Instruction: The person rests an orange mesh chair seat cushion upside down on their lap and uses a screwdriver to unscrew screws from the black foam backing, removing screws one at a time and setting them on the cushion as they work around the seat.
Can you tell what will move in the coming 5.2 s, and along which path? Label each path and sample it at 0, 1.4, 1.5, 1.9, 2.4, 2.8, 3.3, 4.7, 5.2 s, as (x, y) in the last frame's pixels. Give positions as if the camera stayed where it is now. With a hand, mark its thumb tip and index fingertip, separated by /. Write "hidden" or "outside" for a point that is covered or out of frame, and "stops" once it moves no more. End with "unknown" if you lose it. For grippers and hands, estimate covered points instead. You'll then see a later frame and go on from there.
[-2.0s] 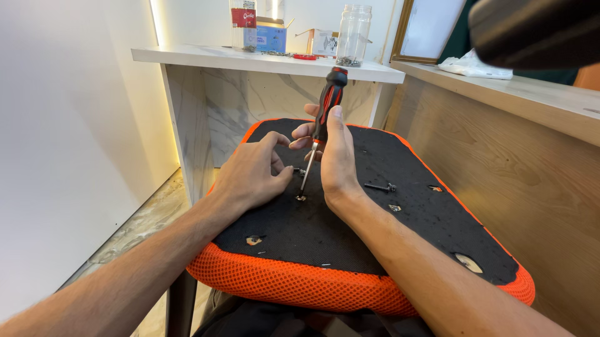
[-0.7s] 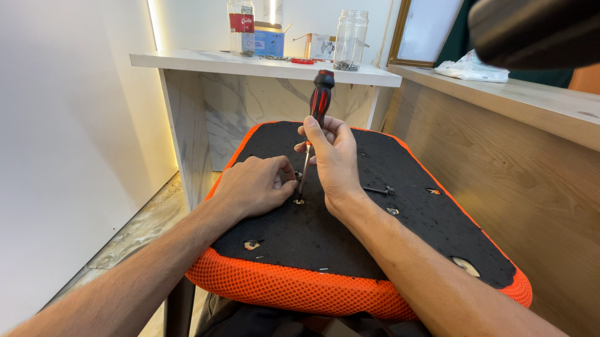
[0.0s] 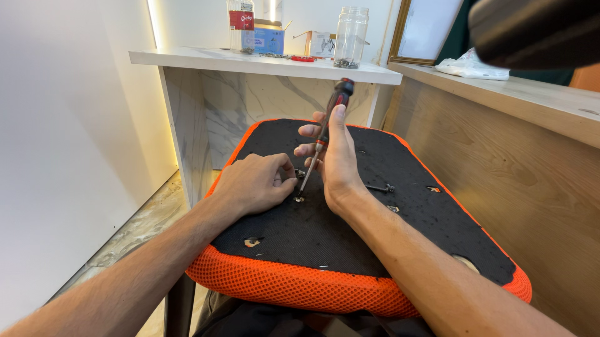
red and black screwdriver: (327, 128) (327, 123) (335, 127) (327, 123) (330, 124) (328, 126) (334, 129) (323, 142) (355, 147)
left hand: (288, 186)/(286, 178) (288, 186)/(286, 179) (288, 185)/(286, 178) (289, 187)/(286, 178) (289, 185)/(286, 178) (289, 184)/(286, 178) (288, 184)/(286, 178) (303, 190)/(288, 183) (310, 191)/(288, 182)
right hand: (341, 110)/(314, 120) (317, 110)/(316, 122) (326, 112)/(319, 120) (307, 121)/(310, 121) (317, 114)/(323, 119) (335, 114)/(318, 115) (347, 112)/(321, 113) (330, 126)/(316, 133) (365, 126)/(345, 136)

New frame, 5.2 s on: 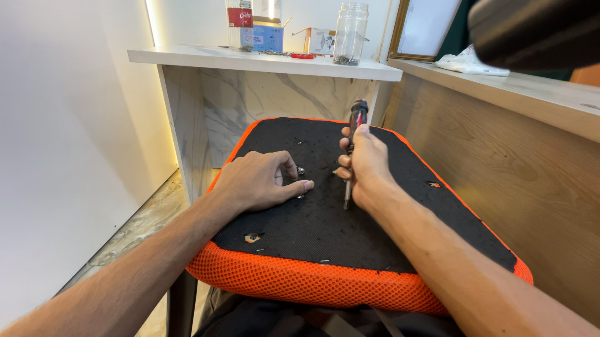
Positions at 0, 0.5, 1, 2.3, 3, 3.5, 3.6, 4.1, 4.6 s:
red and black screwdriver: (354, 145) (416, 165) (431, 169) (494, 200) (469, 192) (469, 185) stops
orange mesh seat cushion with black backing: (345, 199) (345, 199) (339, 199) (342, 197) (319, 192) (324, 191) stops
left hand: (309, 189)/(287, 180) (308, 188)/(291, 180) (334, 184)/(324, 164) (250, 171)/(247, 174) (314, 139)/(307, 139) (399, 221)/(402, 214) (403, 226)/(408, 220) (437, 241)/(438, 233) (426, 230)/(432, 206)
right hand: (364, 124)/(344, 134) (413, 144)/(401, 154) (438, 147)/(422, 159) (489, 170)/(467, 186) (471, 168)/(452, 176) (472, 164)/(457, 174) stops

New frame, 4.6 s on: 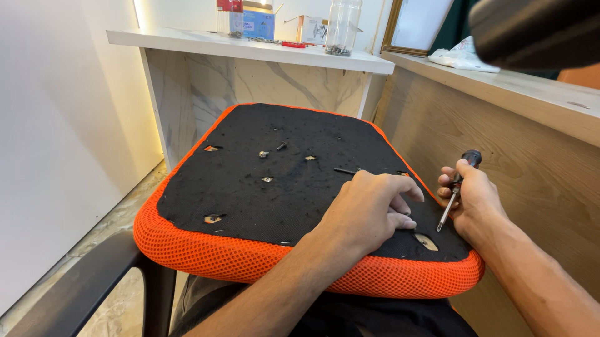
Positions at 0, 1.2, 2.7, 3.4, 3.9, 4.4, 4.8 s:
red and black screwdriver: (458, 183) (466, 176) (503, 157) (490, 149) (471, 143) stops
left hand: (412, 224)/(418, 200) (430, 242)/(449, 228) (430, 250)/(433, 226) (432, 253)/(435, 225) (437, 243)/(432, 227) (438, 244)/(426, 228) (441, 244)/(422, 228)
right hand: (462, 161)/(449, 171) (468, 156)/(453, 167) (527, 139)/(500, 130) (508, 136)/(487, 120) (464, 136)/(468, 131) (477, 127)/(460, 129) (478, 127)/(462, 131)

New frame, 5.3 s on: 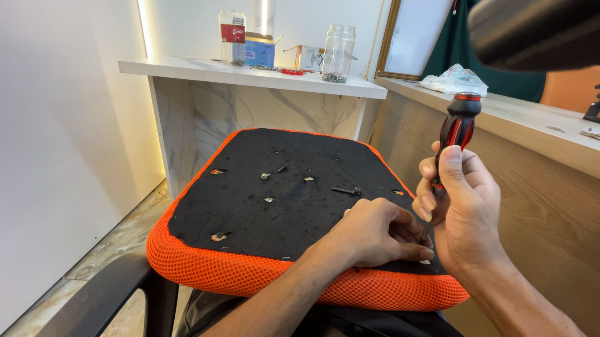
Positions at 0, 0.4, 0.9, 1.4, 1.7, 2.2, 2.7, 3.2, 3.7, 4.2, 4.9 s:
red and black screwdriver: (448, 162) (454, 162) (454, 162) (462, 161) stops
left hand: (431, 260)/(422, 245) (403, 253)/(388, 228) (389, 241)/(390, 227) (385, 237)/(391, 226) stops
right hand: (459, 148)/(433, 150) (462, 147)/(447, 152) (458, 148)/(445, 152) (490, 142)/(447, 147) (483, 146)/(451, 150) (484, 143)/(453, 147) (500, 143)/(439, 141) (488, 149)/(448, 147) (485, 150)/(446, 152) (462, 147)/(447, 150) (488, 146)/(436, 143)

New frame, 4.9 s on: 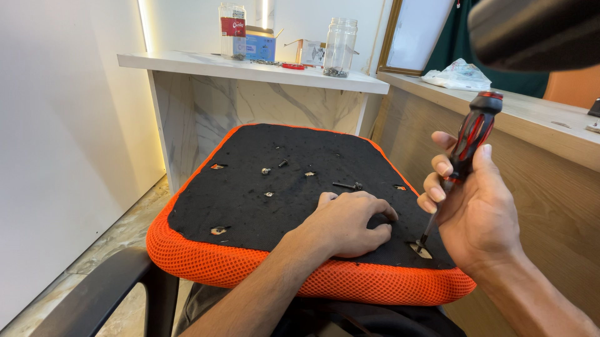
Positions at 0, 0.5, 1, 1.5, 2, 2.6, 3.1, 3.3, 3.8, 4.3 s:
right hand: (491, 142)/(439, 139) (490, 146)/(448, 149) (474, 145)/(447, 147) (479, 144)/(452, 151) (489, 139)/(439, 144) (492, 147)/(450, 151) (473, 147)/(442, 149) (497, 141)/(432, 143) (480, 143)/(433, 142) (479, 144)/(442, 146)

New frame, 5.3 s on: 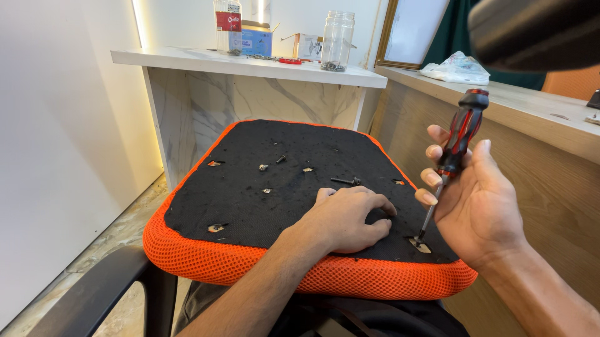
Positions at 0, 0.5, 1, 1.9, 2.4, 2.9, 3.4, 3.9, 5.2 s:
right hand: (487, 135)/(434, 132) (481, 135)/(436, 135) (472, 136)/(445, 141) (481, 135)/(439, 140) (493, 137)/(434, 140) (472, 137)/(433, 138) (487, 132)/(435, 142) (466, 135)/(439, 142) (477, 131)/(431, 135)

